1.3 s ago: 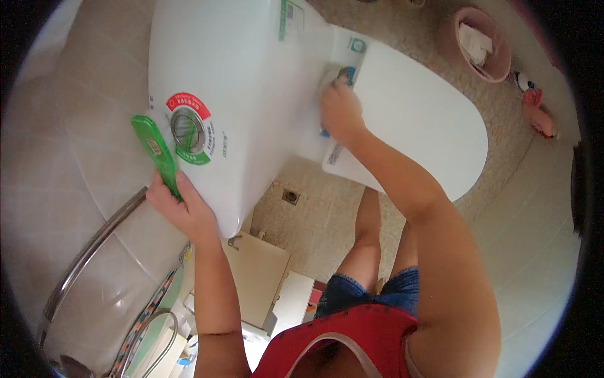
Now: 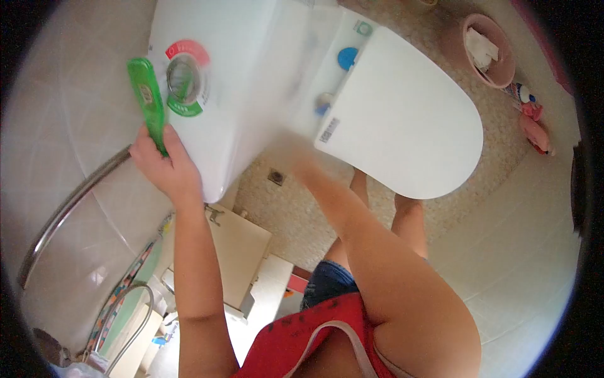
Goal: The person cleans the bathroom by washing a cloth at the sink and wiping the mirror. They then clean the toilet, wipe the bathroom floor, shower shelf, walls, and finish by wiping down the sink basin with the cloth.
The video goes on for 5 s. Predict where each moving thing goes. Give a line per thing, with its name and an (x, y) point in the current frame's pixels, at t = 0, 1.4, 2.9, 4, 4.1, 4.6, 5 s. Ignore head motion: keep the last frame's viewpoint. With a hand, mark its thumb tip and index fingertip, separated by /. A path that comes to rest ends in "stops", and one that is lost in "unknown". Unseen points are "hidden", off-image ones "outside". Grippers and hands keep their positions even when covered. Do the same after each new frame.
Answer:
grey-beige cleaning cloth: (286, 146) (440, 171) (319, 109) (492, 265) (485, 287) (151, 209) (318, 203)
white toilet lid: (401, 113) (401, 113) (401, 113) (417, 162) (401, 161) (266, 80) (257, 74)
white toilet seat: hidden hidden hidden hidden (508, 235) (366, 147) (318, 105)
left hand: (167, 129)/(153, 121) (169, 133)/(152, 127) (171, 134)/(152, 124) (164, 138)/(142, 133) (167, 136)/(146, 130) (137, 158)/(140, 129) (182, 230)/(117, 200)
right hand: (300, 175)/(299, 170) (408, 183)/(410, 168) (283, 138)/(296, 117) (473, 272)/(487, 240) (455, 305)/(478, 263) (158, 246)/(203, 184) (224, 300)/(232, 181)

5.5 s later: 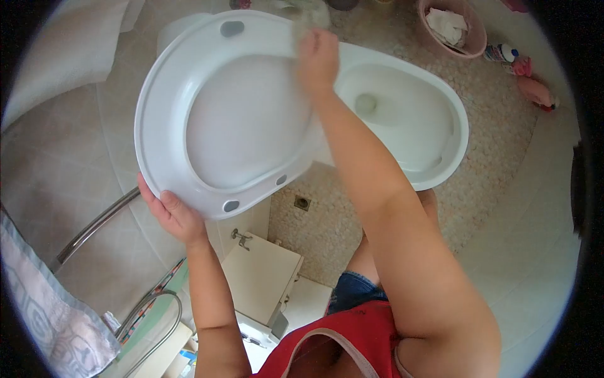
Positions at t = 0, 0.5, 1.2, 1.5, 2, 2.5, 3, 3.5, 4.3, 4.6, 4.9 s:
grey-beige cleaning cloth: (308, 19) (294, 181) (334, 125) (308, 162) (308, 167) (274, 220) (258, 207) (154, 118) (220, 110) (517, 134) (560, 181)
white toilet lid: (236, 118) (239, 121) (238, 123) (238, 123) (238, 124) (242, 123) (252, 114) (264, 108) (237, 119) stops
white toilet seat: (236, 118) (239, 119) (236, 123) (236, 123) (235, 123) (238, 124) (246, 119) (248, 115) (243, 119) (382, 137) (407, 134)
right hand: (306, 38)/(308, 36) (278, 171)/(278, 159) (331, 135)/(338, 124) (294, 183)/(300, 166) (318, 181)/(316, 170) (273, 212)/(274, 198) (241, 225)/(225, 220) (183, 179)/(170, 149) (279, 147)/(291, 107) (541, 170)/(529, 128) (575, 198)/(570, 168)

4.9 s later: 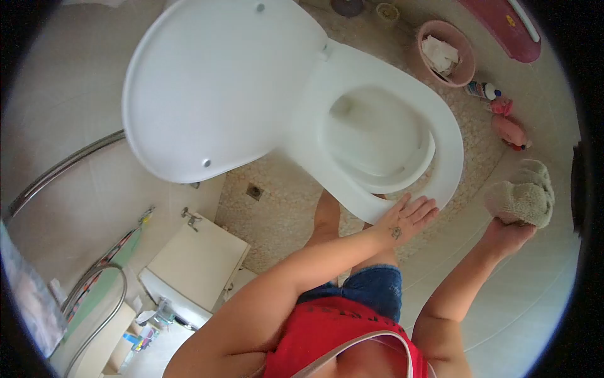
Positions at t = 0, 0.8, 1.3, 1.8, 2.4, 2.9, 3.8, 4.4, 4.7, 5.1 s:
grey-beige cleaning cloth: (522, 196) (294, 170) (424, 140) (416, 107) (324, 164) (327, 191) (305, 90) (255, 140) (252, 165) (412, 129)
white toilet lid: (222, 87) (222, 87) (222, 87) (222, 87) (222, 87) (222, 87) (207, 84) (202, 81) (208, 82) (210, 80)
white toilet seat: (377, 137) (364, 122) stops
left hand: (416, 224)/(434, 208) (277, 198)/(269, 190) (328, 163)/(301, 156) (335, 163)/(302, 158) (301, 180)/(286, 171) (252, 204)/(244, 202) (152, 163)/(147, 150) (140, 171)/(141, 141) (139, 172)/(143, 140) (151, 179)/(147, 163)
right hand: (536, 211)/(533, 188) (300, 185)/(297, 171) (397, 137)/(411, 124) (404, 116)/(416, 105) (329, 164)/(337, 149) (325, 193)/(325, 184) (307, 87)/(324, 74) (245, 138)/(266, 117) (243, 173)/(257, 156) (402, 141)/(405, 126)

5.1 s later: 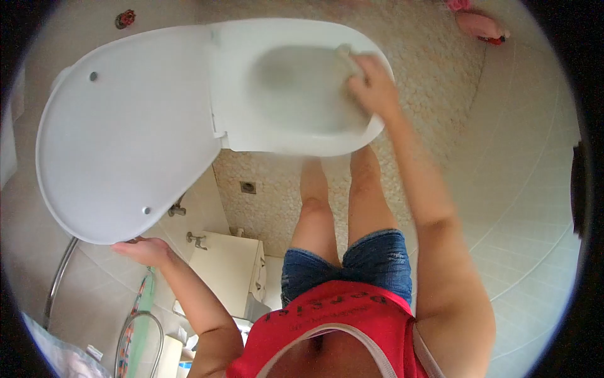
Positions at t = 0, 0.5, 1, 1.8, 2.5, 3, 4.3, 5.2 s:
grey-beige cleaning cloth: (351, 71) (301, 168) (442, 59) (489, 276) hidden hidden hidden (489, 130)
left hand: (115, 247)/(112, 231) (254, 205)/(241, 200) (277, 212)/(266, 205) (469, 297)/(483, 254) unknown
right hand: (344, 91)/(342, 70) (306, 175)/(297, 171) (428, 67)/(425, 59) (495, 293)/(496, 273) unknown

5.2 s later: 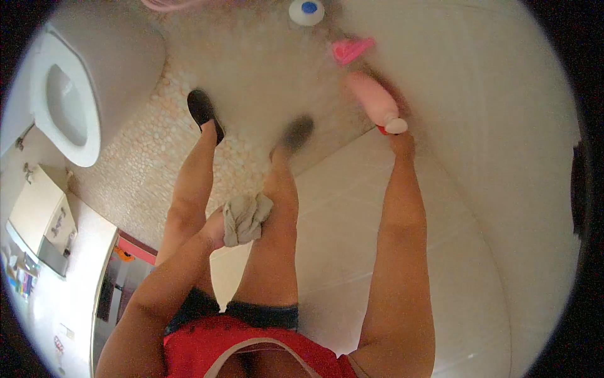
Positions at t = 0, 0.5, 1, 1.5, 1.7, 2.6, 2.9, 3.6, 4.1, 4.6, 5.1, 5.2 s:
grey-beige cleaning cloth: (245, 217) (252, 176) (258, 172) (262, 168) (261, 165) (253, 159) (250, 155) (247, 155) (248, 151) outside (368, 40) (356, 33)
white bottle with blue cap: (306, 11) (306, 11) (306, 11) (306, 11) (306, 11) (306, 11) (304, 15) (351, 56) stops
left hand: (244, 204)/(254, 200) (250, 173)/(253, 170) (254, 172)/(259, 170) (258, 167)/(263, 167) (258, 166)/(262, 165) (251, 157)/(257, 155) (249, 156)/(257, 153) (246, 153)/(256, 151) (249, 153)/(257, 152) (239, 135)/(253, 124) (229, 131)/(244, 127) (229, 129)/(243, 124)
right hand: (392, 131)/(401, 126) (391, 132)/(403, 132) (383, 127)/(389, 108) (399, 122)/(404, 111) (356, 72)/(352, 52) (323, 52)/(328, 20) (298, 18)/(302, 0) (365, 61)/(371, 55) (326, 103)/(339, 79) outside (374, 61)/(367, 46) (366, 48)/(359, 34)

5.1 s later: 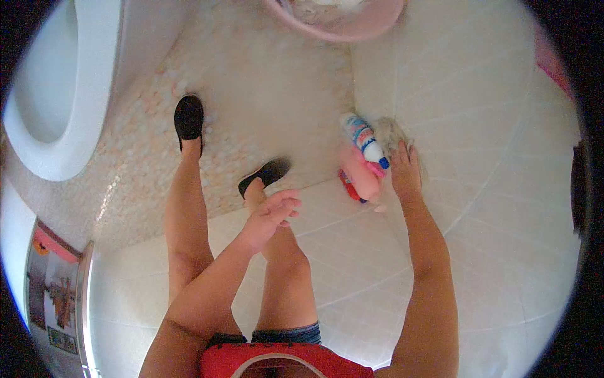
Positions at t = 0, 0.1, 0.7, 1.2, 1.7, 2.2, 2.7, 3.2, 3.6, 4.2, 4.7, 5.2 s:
grey-beige cleaning cloth: (394, 142) (393, 137) (416, 202) (485, 205) (394, 268) (340, 221) (240, 226) (335, 184) (295, 115) (265, 120) (249, 210) (356, 229)
left hand: (288, 202)/(294, 195) (289, 199)/(295, 193) (297, 205)/(297, 196) (250, 212)/(248, 202) (204, 253)/(206, 243) (205, 252)/(208, 245) (217, 256)/(220, 250) (229, 261)/(228, 254) (247, 247)/(244, 243) (219, 246)/(220, 243) (206, 260)/(208, 257) (196, 262)/(195, 258)
right hand: (391, 161)/(391, 145) (395, 154)/(395, 140) (416, 227)/(420, 216) (465, 240)/(472, 233) (376, 278)/(380, 274) (326, 227)/(333, 220) (237, 224)/(239, 221) (325, 172)/(334, 174) (281, 132)/(287, 127) (257, 137)/(265, 129) (241, 223)/(245, 218) (338, 236)/(344, 231)

